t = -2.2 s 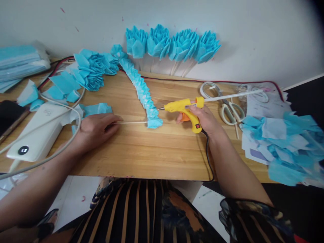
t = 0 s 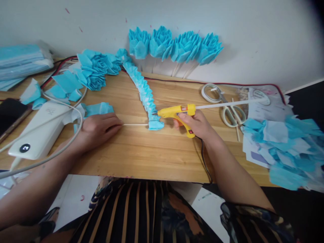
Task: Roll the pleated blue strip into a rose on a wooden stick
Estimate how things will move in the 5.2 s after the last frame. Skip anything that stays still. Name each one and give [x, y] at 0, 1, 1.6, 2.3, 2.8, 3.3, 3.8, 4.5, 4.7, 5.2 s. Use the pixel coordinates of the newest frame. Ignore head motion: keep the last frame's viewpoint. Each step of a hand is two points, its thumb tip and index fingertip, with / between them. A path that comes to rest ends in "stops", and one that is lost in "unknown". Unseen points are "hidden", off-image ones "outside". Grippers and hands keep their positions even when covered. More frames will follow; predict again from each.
yellow hot glue gun: [178, 113] [182, 112] [186, 107] [187, 106] [184, 110] [179, 114] [178, 114] [182, 113] [188, 112] [197, 97]
right hand: [176, 113]/[177, 126] [179, 114]/[177, 123] [186, 105]/[181, 114] [187, 103]/[181, 113] [185, 110]/[180, 119] [178, 115]/[177, 127] [177, 115]/[177, 127] [180, 115]/[181, 126] [189, 110]/[183, 119] [200, 94]/[186, 101]

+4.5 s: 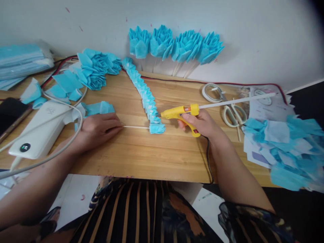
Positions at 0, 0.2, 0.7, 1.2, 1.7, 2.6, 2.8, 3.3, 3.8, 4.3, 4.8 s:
yellow hot glue gun: [182, 113] [189, 112] [198, 97] [193, 101] [182, 110] stops
right hand: [181, 114]/[181, 126] [189, 109]/[184, 119] [201, 93]/[187, 100] [184, 107]/[181, 110] [177, 114]/[176, 125] [179, 111]/[175, 123] [179, 111]/[174, 123] [178, 110]/[174, 124] [177, 111]/[175, 123] [178, 111]/[174, 125] [181, 109]/[175, 122]

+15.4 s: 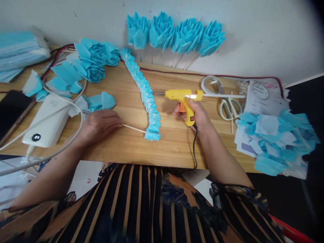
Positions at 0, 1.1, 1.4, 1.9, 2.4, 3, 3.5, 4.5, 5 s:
yellow hot glue gun: [185, 98] [186, 98] [186, 98] [187, 97] [204, 105] [198, 106] stops
right hand: [189, 96]/[179, 108] [188, 95]/[179, 108] [189, 96]/[179, 108] [187, 92]/[177, 102] [213, 96]/[198, 104] [160, 155]/[156, 147] [155, 146]/[151, 139] [153, 148]/[149, 140] [151, 146]/[148, 139]

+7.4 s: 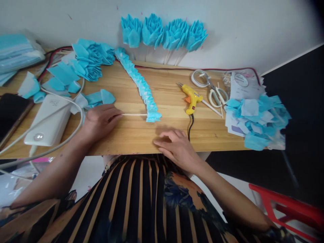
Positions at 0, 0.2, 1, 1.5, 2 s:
right hand: [159, 145]/[154, 138] [154, 149]/[152, 129] [151, 165]/[145, 162] [204, 112]/[199, 113] [192, 105]/[193, 108]

